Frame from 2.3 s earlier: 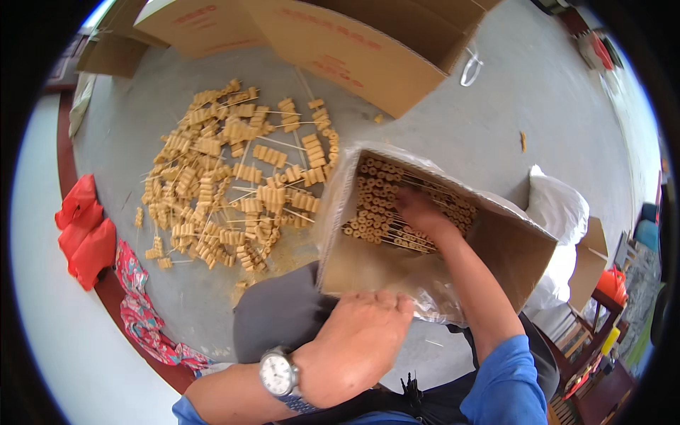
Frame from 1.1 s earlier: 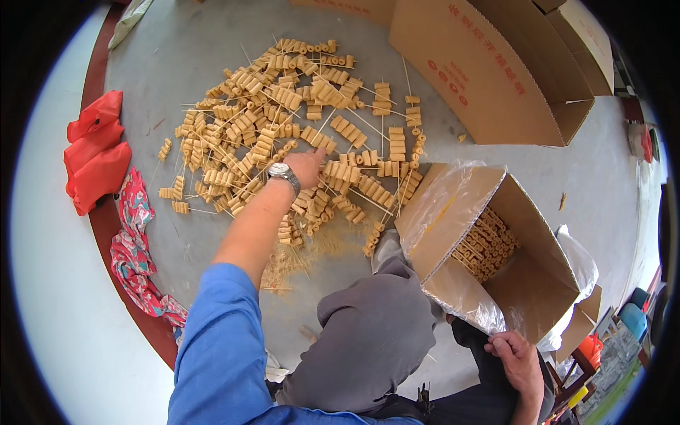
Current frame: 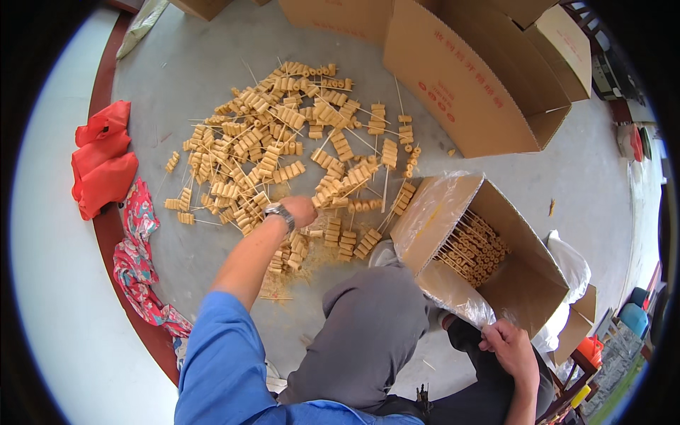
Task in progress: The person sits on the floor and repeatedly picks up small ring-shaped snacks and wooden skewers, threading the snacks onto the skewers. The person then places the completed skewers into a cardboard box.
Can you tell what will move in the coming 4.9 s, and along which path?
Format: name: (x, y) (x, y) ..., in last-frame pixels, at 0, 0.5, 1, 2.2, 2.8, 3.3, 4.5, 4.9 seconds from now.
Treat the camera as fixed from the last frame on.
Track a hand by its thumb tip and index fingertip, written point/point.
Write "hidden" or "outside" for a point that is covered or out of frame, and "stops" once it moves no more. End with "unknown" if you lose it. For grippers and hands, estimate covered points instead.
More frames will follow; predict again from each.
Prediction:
bunch of snack skewers: (342, 185) (245, 191) (204, 207) (184, 269) (289, 343) (511, 338) (397, 404) (406, 411)
left hand: (314, 211)/(303, 217) (242, 249)/(247, 268) (212, 266)/(216, 281) (215, 338)/(233, 344) (293, 409)/(304, 405) (242, 333)/(244, 337) outside/(357, 387) outside/(389, 384)
right hand: (489, 329)/(487, 338) (483, 354)/(472, 347) (284, 415)/(278, 389) (385, 329)/(379, 309) (273, 408)/(260, 392) (447, 402)/(395, 414) (380, 421)/(368, 396) outside/(375, 411)

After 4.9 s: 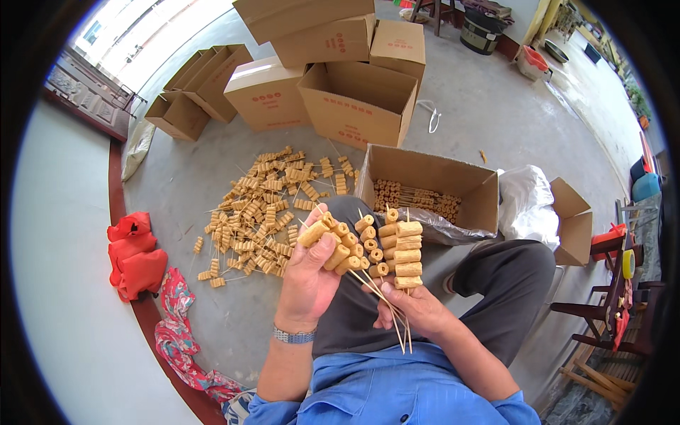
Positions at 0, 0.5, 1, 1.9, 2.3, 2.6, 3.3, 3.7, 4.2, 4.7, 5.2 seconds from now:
bunch of snack skewers: (370, 253) (373, 260) (386, 261) (415, 255) (415, 247) (413, 247) (401, 262) (433, 279) (452, 283) (445, 283) (440, 283)
single tube-shaped snack piece: hidden hidden hidden hidden (288, 303) (296, 299) (291, 241) (367, 247) (387, 244) stops
left hand: (325, 234)/(327, 205) (304, 237)/(339, 216) (337, 243)/(359, 222) (315, 268)/(332, 248) (291, 304)/(286, 304) (301, 301)/(297, 302) (275, 247)/(289, 237) (346, 249)/(369, 245) (384, 262)/(377, 242) (383, 269)/(378, 251) (378, 271)/(376, 257)
right hand: (386, 286)/(367, 289) (390, 297)/(377, 300) (384, 299)/(381, 308) (409, 292)/(407, 295) (408, 279)/(411, 290) (403, 280)/(401, 288) (394, 299)/(387, 307) (423, 320)/(414, 326) (444, 321)/(428, 327) (439, 321)/(424, 327) (434, 321)/(419, 329)

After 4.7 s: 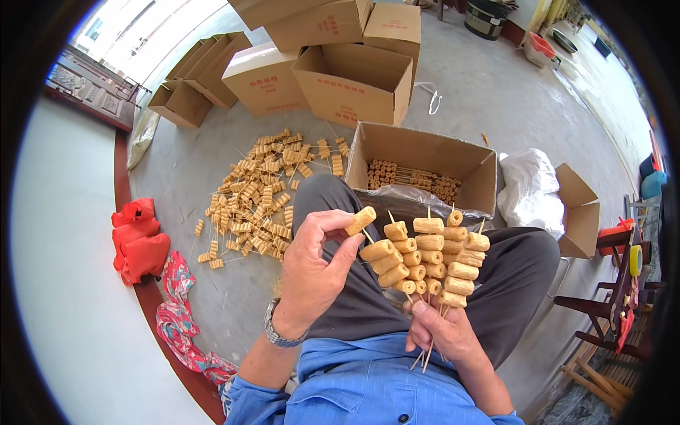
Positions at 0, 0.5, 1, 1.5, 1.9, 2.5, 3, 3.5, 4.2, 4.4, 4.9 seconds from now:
bunch of snack skewers: (427, 261) (422, 262) (412, 267) (418, 266) (419, 269) (387, 266) (390, 264) (396, 257) (395, 258) (385, 256) (371, 259)
single tube-shaped snack piece: (360, 221) (357, 221) (347, 237) (357, 246) (357, 253) (333, 248) (344, 239) (348, 236) (355, 233) (344, 235) (332, 241)
left hand: (357, 243)/(349, 223) (351, 245)/(346, 229) (338, 247)/(332, 215) (346, 251)/(364, 236) (346, 259)/(364, 244) (325, 251)/(357, 227) (319, 232)/(386, 231) (327, 228)/(377, 216) (348, 236)/(379, 217) (337, 238)/(375, 223) (329, 248)/(371, 221)
right hand: (418, 303)/(404, 309) (413, 303)/(398, 311) (403, 307)/(390, 314) (406, 310)/(393, 315) (406, 308)/(402, 326) (389, 306)/(379, 316) (394, 301)/(367, 314) (399, 295)/(388, 321) (396, 294)/(386, 312) (401, 290)/(396, 300) (390, 294)/(401, 286)

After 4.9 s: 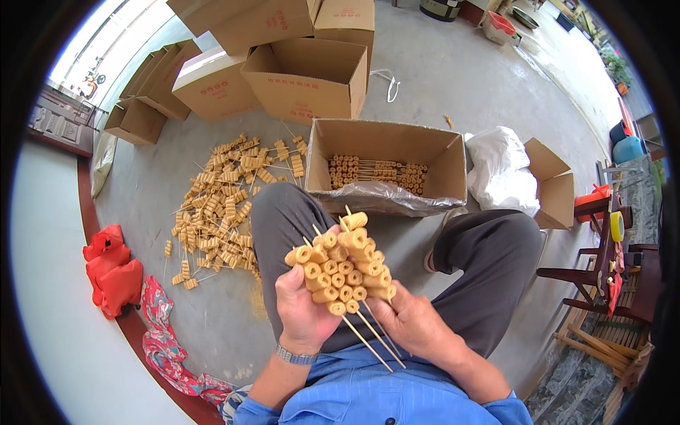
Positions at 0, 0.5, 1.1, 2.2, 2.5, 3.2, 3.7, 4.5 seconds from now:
bunch of snack skewers: (343, 270) (344, 254) (299, 236) (335, 262) (333, 266) (325, 266) (316, 266) (323, 255)
single tube-shaped snack piece: (299, 256) (312, 243) (261, 224) (297, 239) (296, 244) (285, 245) (281, 244) (301, 232)
left hand: (295, 267)/(337, 228) (314, 256)/(346, 220) (257, 238)/(291, 204) (293, 258)/(344, 218) (295, 269)/(346, 221) (291, 270)/(338, 223) (289, 272)/(330, 221) (300, 258)/(331, 233)
right hand: (368, 303)/(379, 292) (383, 290)/(389, 282) (392, 272)/(397, 256) (377, 295)/(377, 276) (373, 300)/(377, 290) (373, 296)/(364, 291) (377, 297)/(383, 261) (321, 296)/(352, 228)

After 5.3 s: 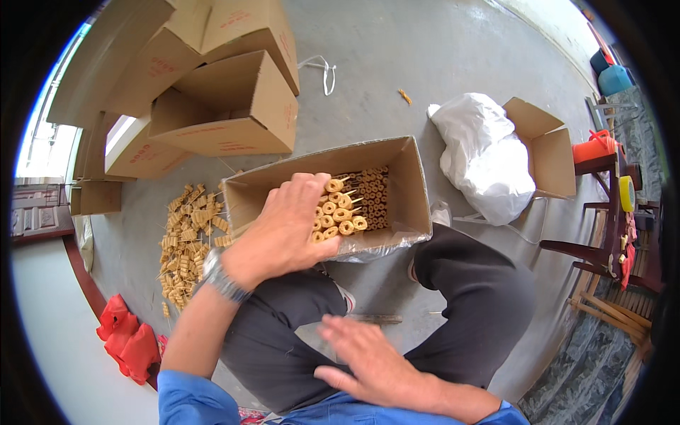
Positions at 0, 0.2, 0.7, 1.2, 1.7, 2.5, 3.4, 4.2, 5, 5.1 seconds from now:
bunch of snack skewers: (331, 210) (345, 210) (374, 214) (378, 216) (380, 215) (380, 215) hidden hidden hidden hidden
small bunch of snack skewers: hidden hidden hidden hidden hidden hidden (241, 317) (250, 304) (248, 309) (242, 311)
left hand: (332, 239)/(326, 179) (345, 229)/(350, 193) (383, 230)/(379, 204) (374, 233)/(382, 204) (371, 208)/(374, 198) (367, 208)/(372, 204) (247, 332)/(247, 331) (271, 317)/(250, 313) (279, 335)/(270, 332) (277, 345)/(270, 338)
right hand: (325, 371)/(329, 327) (335, 361)/(339, 327) (347, 349)/(348, 321) (343, 350)/(344, 327) unknown

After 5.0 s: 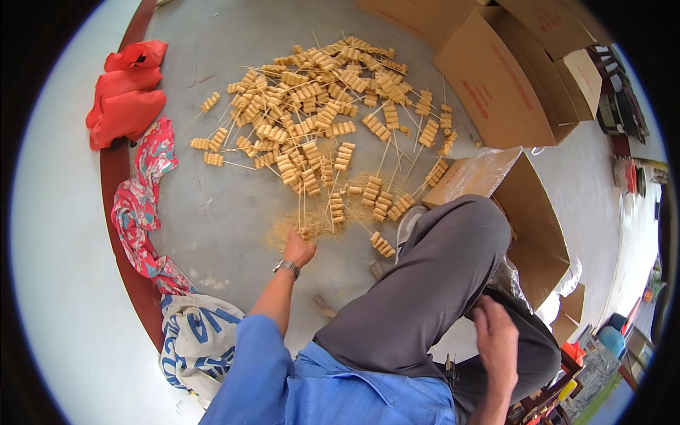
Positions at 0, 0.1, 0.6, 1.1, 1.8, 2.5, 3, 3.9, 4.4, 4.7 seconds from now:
small bunch of snack skewers: (306, 191) (308, 191) (355, 247) (439, 174) (424, 169) (445, 150) (459, 121) (502, 109) (550, 169) (572, 278)
skewer of ring snacks: (381, 244) (381, 244) (381, 244) (381, 244) (328, 170) (339, 142) (433, 72) (497, 68) (559, 125) (588, 277)
skewer of ring snacks: (337, 208) (337, 208) (337, 208) (337, 208) (337, 208) (337, 208) (337, 208) (328, 182) (405, 330) (508, 409)
left hand: (311, 243)/(300, 231) (309, 254)/(301, 239) (320, 274)/(353, 218) (373, 244)/(375, 239) (332, 184)/(328, 183) (356, 173)/(356, 181) (442, 145)/(442, 145) (330, 210)/(321, 207) (339, 299)/(365, 256) (459, 377)/(491, 359)
right hand: (477, 313)/(482, 299) (495, 305)/(501, 286) (395, 250)/(388, 228) (476, 214)/(482, 197) (465, 206)/(472, 198) (469, 194)/(474, 190) (451, 179)/(441, 207) (489, 155)/(450, 160) (549, 276)/(516, 267) (548, 352)/(527, 345)

